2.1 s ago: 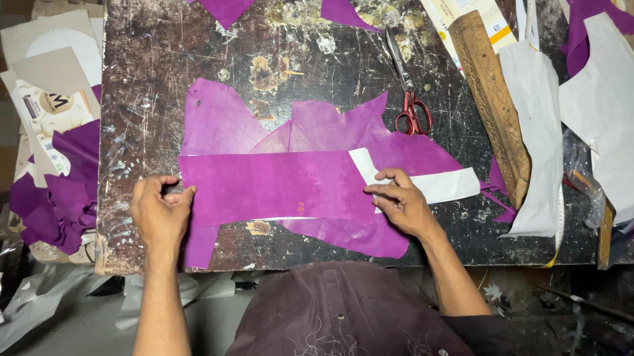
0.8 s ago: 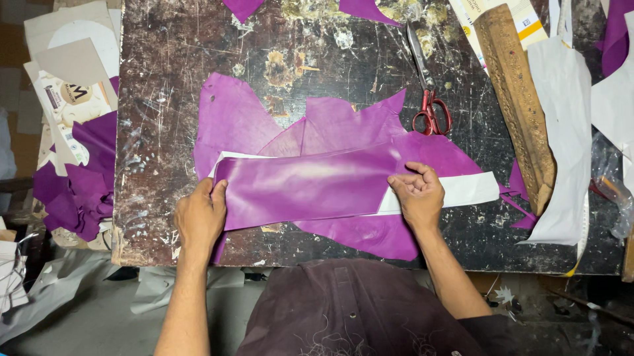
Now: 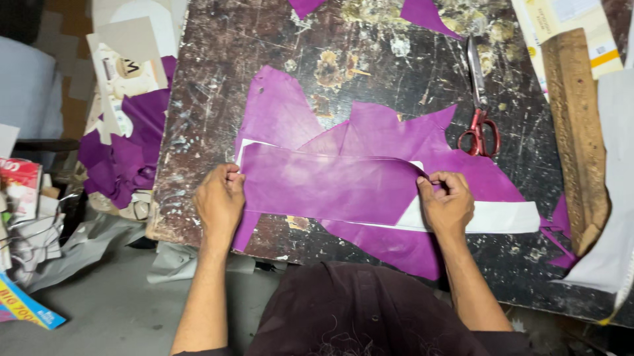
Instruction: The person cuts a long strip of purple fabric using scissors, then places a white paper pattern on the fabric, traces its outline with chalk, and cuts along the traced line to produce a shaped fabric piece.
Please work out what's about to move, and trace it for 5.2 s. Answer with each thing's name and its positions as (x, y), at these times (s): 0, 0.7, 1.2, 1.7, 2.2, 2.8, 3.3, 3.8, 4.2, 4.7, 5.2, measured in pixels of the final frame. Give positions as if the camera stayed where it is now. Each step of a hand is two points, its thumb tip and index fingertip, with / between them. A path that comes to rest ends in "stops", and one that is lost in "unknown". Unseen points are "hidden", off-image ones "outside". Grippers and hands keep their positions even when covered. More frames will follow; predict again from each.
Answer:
long purple fabric strip: (327, 188) (317, 190) (329, 191) (318, 187) (314, 190) (331, 190) (314, 189) (311, 189) (309, 190) stops
left hand: (241, 177)/(235, 169) (232, 174)/(224, 167) (237, 175)/(228, 169) (228, 176)/(223, 168) (228, 175)/(222, 168) (237, 172)/(230, 165) (230, 174)/(221, 168) (225, 176)/(217, 169) (223, 175)/(213, 169) (229, 171)/(219, 164) (363, 197)/(380, 182)
right hand: (422, 181)/(431, 180) (418, 187)/(426, 187) (424, 183)/(432, 184) (418, 182)/(426, 182) (415, 188)/(424, 183) (423, 186)/(431, 182) (416, 187)/(423, 184) (414, 187)/(422, 183) (411, 188)/(416, 187) (424, 188)/(427, 180) (416, 185)/(420, 179)

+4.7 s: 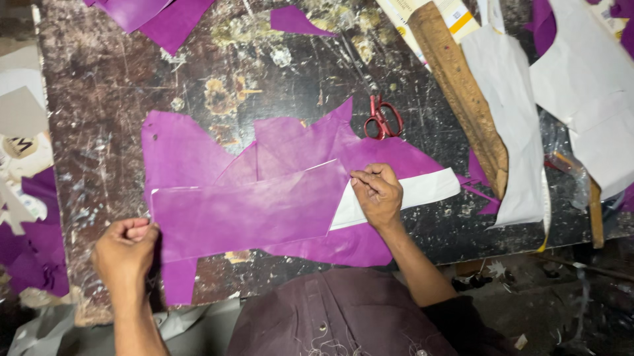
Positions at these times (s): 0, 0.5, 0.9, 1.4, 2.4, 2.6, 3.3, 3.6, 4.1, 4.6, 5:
red-handled scissors: (372, 96) (372, 96) (368, 89) (391, 126) (333, 293) (327, 285) (320, 270) (325, 255) (326, 244) (328, 238) (356, 243)
left hand: (157, 224)/(145, 220) (299, 207)/(309, 188) (322, 205)/(332, 176) (321, 207)/(332, 177) (326, 208)/(342, 182) (326, 206)/(341, 179) (328, 209)/(343, 180) (327, 208)/(342, 180) (328, 208)/(342, 179) (327, 208)/(342, 180) (321, 208)/(337, 176)
right hand: (354, 180)/(354, 172) (344, 180)/(347, 173) (365, 120)/(380, 107) (386, 162)/(384, 166) (331, 313)/(322, 328) (317, 303)/(313, 319) (305, 282)/(306, 304) (311, 269)/(310, 297) (313, 257)/(311, 283) (315, 247)/(316, 273) (337, 259)/(334, 270)

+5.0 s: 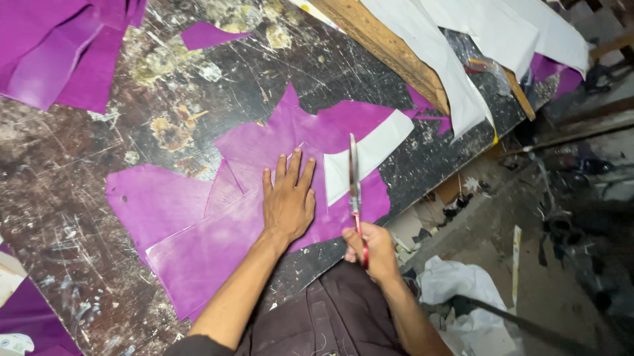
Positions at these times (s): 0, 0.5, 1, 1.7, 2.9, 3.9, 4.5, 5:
long purple fabric strip: (236, 235) (248, 230) (263, 227) (189, 60) stops
small curved white paper pattern: (369, 153) (369, 153) (369, 153) (369, 153) (316, 160) (352, 128) (323, 190) (261, 185)
red-handled scissors: (356, 206) (390, 147) (395, 100) stops
left hand: (311, 193)/(310, 158) (262, 211)/(245, 193) (249, 213)/(254, 203) (219, 130)/(212, 117) (313, 195)/(299, 197) (247, 217)/(201, 190) (218, 248)/(185, 231) (322, 202)/(291, 174)
right hand: (345, 230)/(348, 242) (384, 176)/(395, 176) (288, 195)/(272, 178) (326, 79)/(319, 52) (375, 107)/(370, 86) (375, 146)/(372, 141) (358, 180)/(349, 175) (295, 157)/(288, 149)

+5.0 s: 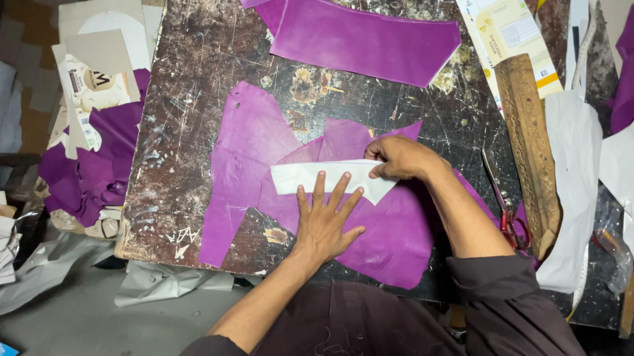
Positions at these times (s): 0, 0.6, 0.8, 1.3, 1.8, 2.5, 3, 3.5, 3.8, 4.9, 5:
small curved white paper pattern: (332, 177) (335, 175) (335, 173) (326, 176) (332, 175) (328, 175) (320, 175) (314, 168) (321, 160) (308, 168) (312, 170)
curved wooden ruler: (528, 153) (528, 153) (528, 153) (528, 153) (528, 153) (528, 153) (528, 153) (528, 153) (528, 153) outside outside
crumpled white paper pattern: (573, 188) (573, 188) (573, 188) (573, 188) (573, 188) (573, 188) (573, 188) (573, 188) (573, 171) (598, 193) (606, 193)
left hand: (364, 230)/(360, 188) (367, 219)/(353, 181) (366, 221)/(354, 180) (359, 222)/(350, 180) (365, 219)/(353, 179) (285, 191)/(274, 179) (275, 191)/(266, 184) (331, 213)/(323, 179) (334, 211)/(316, 179) (322, 212)/(310, 179) (327, 212)/(316, 179)
right hand: (373, 178)/(373, 167) (384, 157)/(395, 147) (384, 154)/(398, 141) (374, 182)/(381, 185) (374, 165)/(388, 164) (334, 210)/(340, 171) (327, 208)/(332, 169) (340, 199)/(347, 164) (498, 226)/(556, 202) (603, 160)/outside (599, 155)/outside

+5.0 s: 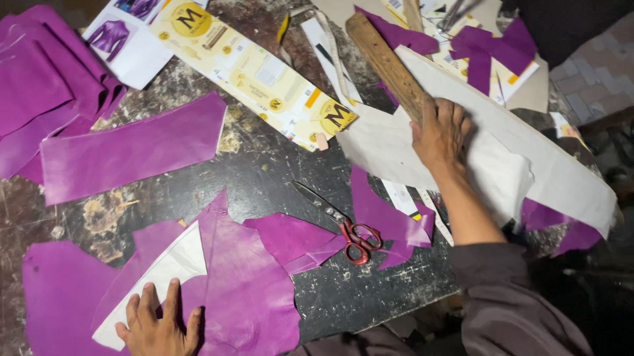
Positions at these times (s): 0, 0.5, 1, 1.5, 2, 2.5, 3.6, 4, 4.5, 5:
small curved white paper pattern: (160, 278) (170, 275) (187, 265) (182, 277) (199, 267) (212, 250) (187, 279) (189, 274) (184, 273) (191, 266)
curved wooden ruler: (394, 74) (405, 92) stops
crumpled white paper pattern: (431, 156) (387, 159) stops
pale pink tailor's chalk: (322, 141) (329, 139) (136, 293) (184, 259) (142, 290) (133, 312) (192, 237) (226, 210) (247, 214) (175, 289)
left hand: (203, 306)/(176, 281) (217, 300)/(188, 274) (235, 295)/(203, 273) (235, 299)/(197, 273) (248, 297)/(222, 281) (250, 295)/(224, 270) (249, 302)/(207, 267) (248, 303)/(208, 270) (236, 302)/(201, 271) (242, 296)/(210, 268)
right hand: (409, 127)/(423, 94) (325, 140)/(324, 133) (144, 292)/(128, 292) (189, 259)/(177, 257) (149, 288)/(135, 287) (148, 310)/(130, 307) (199, 237)/(191, 234) (229, 211)/(226, 209) (248, 216)/(246, 206) (176, 293)/(170, 285)

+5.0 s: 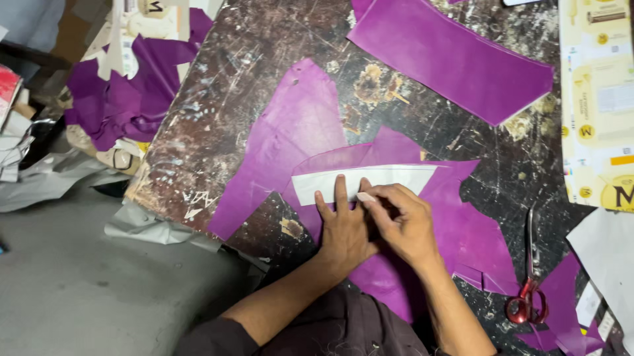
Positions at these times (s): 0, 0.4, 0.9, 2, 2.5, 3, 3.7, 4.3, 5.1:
small curved white paper pattern: (362, 181) (387, 180) (380, 180) (387, 186) (386, 184) (385, 182) (377, 182) (362, 180) (349, 184)
pale pink tailor's chalk: (366, 198) (305, 182) (312, 200) (307, 210) (327, 206) (380, 206) (407, 215) (438, 218) (437, 190)
left hand: (382, 242)/(376, 197) (397, 225)/(386, 188) (395, 231)/(390, 193) (369, 193)/(370, 172) (349, 188)/(373, 188) (336, 183)/(381, 189) (326, 193)/(388, 186) (370, 194)/(367, 193) (371, 196)/(413, 180)
right hand: (369, 204)/(370, 193) (308, 190)/(311, 173) (310, 204)/(318, 193) (328, 218)/(315, 209) (342, 220)/(334, 208) (388, 218)/(386, 207) (410, 225)/(411, 216) (442, 223)/(445, 219) (439, 189)/(444, 181)

